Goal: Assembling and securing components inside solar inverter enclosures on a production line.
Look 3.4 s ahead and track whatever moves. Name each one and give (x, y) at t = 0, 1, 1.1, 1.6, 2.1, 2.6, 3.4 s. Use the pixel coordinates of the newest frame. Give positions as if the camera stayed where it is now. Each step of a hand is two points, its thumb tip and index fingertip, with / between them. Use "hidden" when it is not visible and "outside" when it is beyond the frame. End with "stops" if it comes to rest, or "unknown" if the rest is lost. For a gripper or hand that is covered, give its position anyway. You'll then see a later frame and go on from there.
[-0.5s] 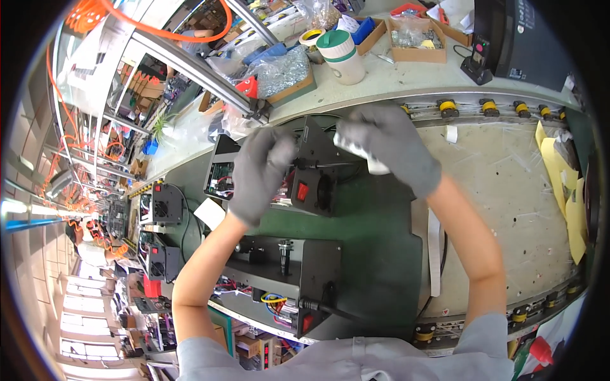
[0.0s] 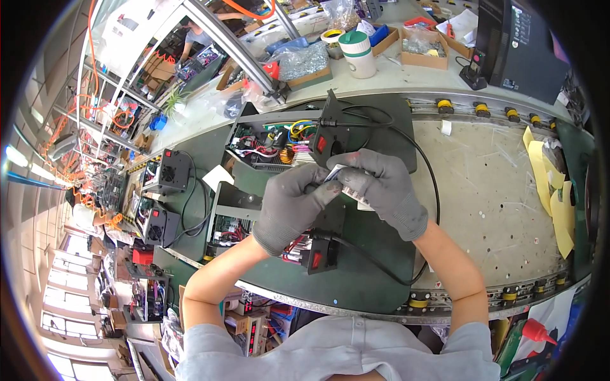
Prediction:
white label strip: (349, 187) (339, 213) (337, 213) (338, 212) (470, 199) hidden hidden
green conveyor pallet: (338, 214) (338, 214) (338, 214) (338, 214) (338, 214) (348, 213) (415, 214)
open black inverter enclosure: (269, 231) (269, 231) (269, 231) (269, 231) (269, 231) (293, 229) (413, 250)
open black inverter enclosure: (284, 139) (284, 139) (284, 139) (284, 139) (284, 139) (299, 141) (413, 134)
left hand: (337, 189)/(329, 186) (331, 246)/(315, 193) (331, 246)/(314, 194) (331, 245)/(312, 196) (185, 211)/(192, 202) (236, 228)/(245, 220) (304, 220)/(311, 209)
right hand: (342, 178)/(335, 167) (326, 202)/(324, 207) (324, 202)/(321, 206) (322, 202)/(322, 206) (491, 173)/(488, 169) (489, 247)/(503, 231) (543, 325)/(550, 327)

